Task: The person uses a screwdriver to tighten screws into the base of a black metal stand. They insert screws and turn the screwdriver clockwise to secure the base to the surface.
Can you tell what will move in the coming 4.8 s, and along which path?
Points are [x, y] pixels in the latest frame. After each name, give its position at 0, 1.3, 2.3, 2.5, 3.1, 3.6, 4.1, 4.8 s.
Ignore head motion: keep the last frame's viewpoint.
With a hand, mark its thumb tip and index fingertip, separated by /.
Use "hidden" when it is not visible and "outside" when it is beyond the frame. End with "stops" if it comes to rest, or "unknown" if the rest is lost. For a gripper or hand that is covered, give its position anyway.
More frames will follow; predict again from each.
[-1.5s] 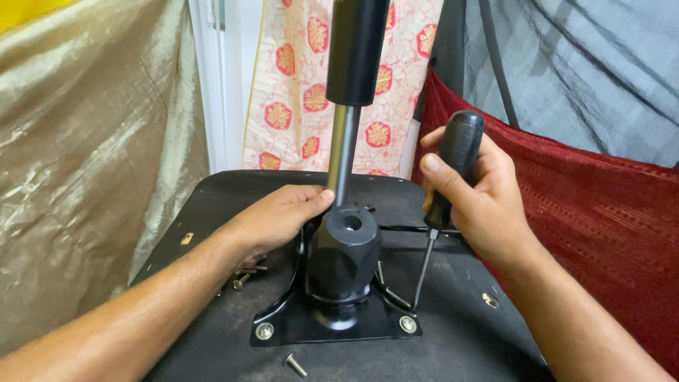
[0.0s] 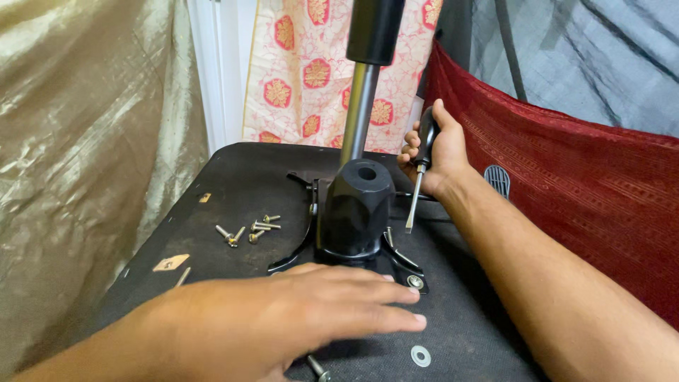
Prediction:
black-handled screwdriver: [421, 164] [421, 165] [421, 165] [420, 165] [415, 166] [413, 165] [400, 127] [322, 94]
silver screw: [311, 295] [311, 295] [310, 287] [302, 219] [303, 151] [295, 163] stops
silver screw: [182, 278] [204, 267] hidden hidden [238, 260] stops
silver screw: [317, 368] [255, 277] stops
left hand: [305, 378]/[405, 325] [201, 315]/[203, 245] [302, 297]/[299, 288] [277, 232]/[280, 220] [300, 150]/[299, 153] [293, 157]/[295, 154] [293, 162]/[295, 157] [288, 164]/[288, 150]
right hand: [442, 98]/[419, 126] [435, 96]/[416, 126] [434, 97]/[415, 126] [435, 97]/[415, 126] [426, 97]/[408, 126] [423, 96]/[405, 124] [415, 54]/[399, 83] [323, 43]/[333, 47]

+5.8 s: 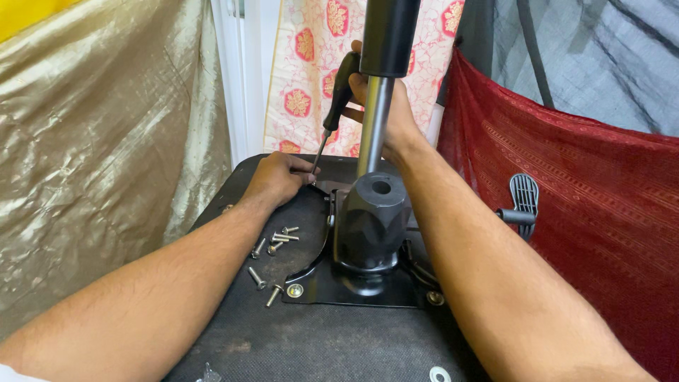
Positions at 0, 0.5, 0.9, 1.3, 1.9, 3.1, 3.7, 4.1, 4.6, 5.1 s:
black-handled screwdriver: [333, 119] [333, 118] [334, 118] [332, 118] [331, 121] [313, 120] stops
right hand: [352, 78]/[357, 49] [348, 78]/[350, 47] [351, 81]/[354, 50] [348, 83]/[350, 52] [344, 85]/[349, 54] [306, 82]/[298, 49] [310, 74]/[304, 52] [313, 84]/[315, 60] [312, 89]/[309, 60] [314, 97]/[306, 60]

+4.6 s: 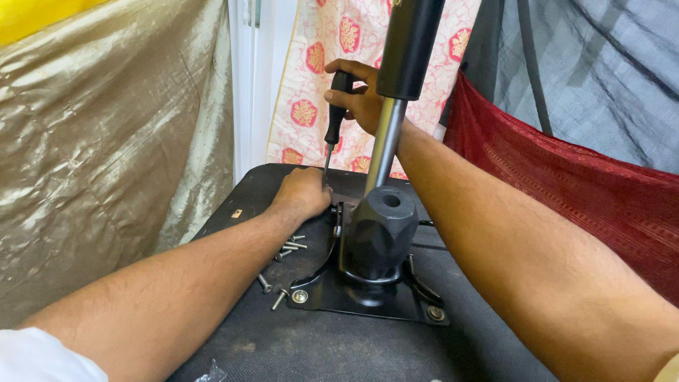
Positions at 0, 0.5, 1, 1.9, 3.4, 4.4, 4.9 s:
right hand: [328, 99]/[327, 72] [329, 107]/[324, 72] [331, 107]/[320, 67] [325, 92]/[324, 74] [333, 97]/[328, 66] [329, 81]/[318, 62] [332, 84]/[325, 71]

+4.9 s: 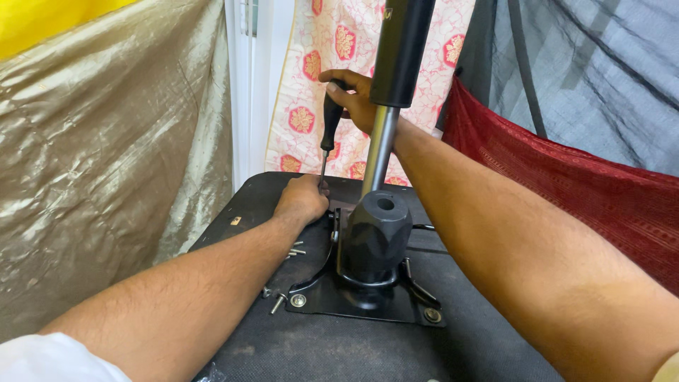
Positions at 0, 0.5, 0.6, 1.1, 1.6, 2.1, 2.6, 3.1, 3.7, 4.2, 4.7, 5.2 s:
left hand: [321, 194]/[324, 188] [321, 194]/[324, 188] [321, 194]/[324, 187] [324, 196]/[325, 189] [321, 195]/[319, 188] [317, 191]/[315, 183] [318, 197]/[317, 188] [326, 180]/[321, 173] [327, 181]/[321, 170] [323, 181]/[323, 170] [323, 182]/[319, 170] [323, 184]/[321, 175]
right hand: [329, 91]/[322, 78] [321, 102]/[322, 79] [325, 95]/[319, 76] [328, 104]/[329, 82] [326, 109]/[325, 84] [328, 111]/[318, 84] [327, 108]/[314, 82] [322, 95]/[314, 67] [324, 100]/[322, 74] [321, 107]/[323, 83] [327, 108]/[320, 79] [332, 100]/[321, 70]

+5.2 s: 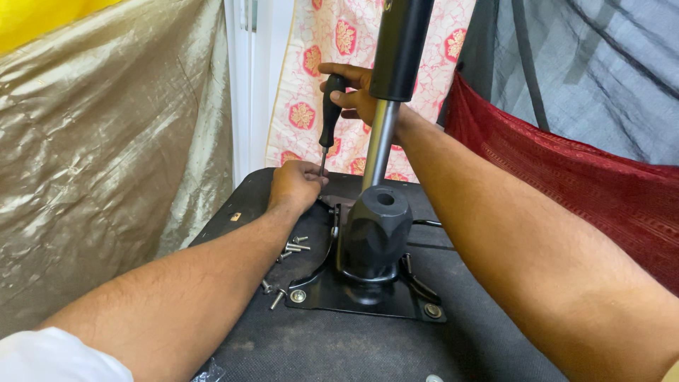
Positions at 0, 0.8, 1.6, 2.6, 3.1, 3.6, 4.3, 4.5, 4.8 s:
left hand: [325, 181]/[323, 173] [326, 180]/[326, 173] [326, 184]/[324, 176] [310, 176]/[322, 174] [316, 179]/[323, 173] [328, 177]/[322, 169] [326, 185]/[318, 177] stops
right hand: [333, 97]/[322, 66] [330, 96]/[319, 64] [327, 100]/[320, 75] [325, 97]/[317, 72] [325, 94]/[312, 68] [326, 95]/[317, 70] [326, 96]/[324, 76] [325, 98]/[315, 65] [319, 107]/[324, 77]

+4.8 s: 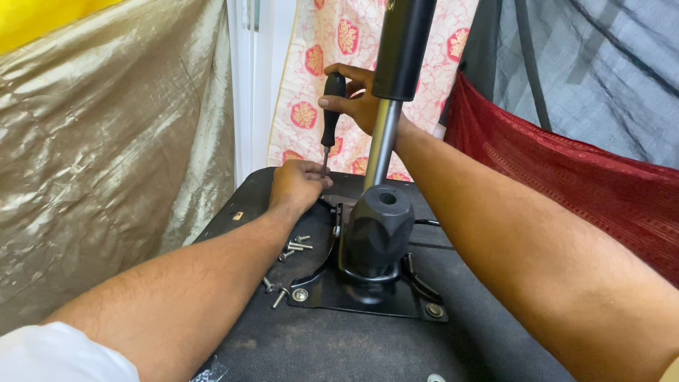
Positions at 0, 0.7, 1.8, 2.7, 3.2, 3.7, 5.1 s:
left hand: [329, 182]/[326, 171] [328, 183]/[327, 173] [323, 187]/[324, 178] [319, 191]/[323, 181] [320, 192]/[323, 183] [322, 191]/[323, 182] [321, 185]/[325, 177]

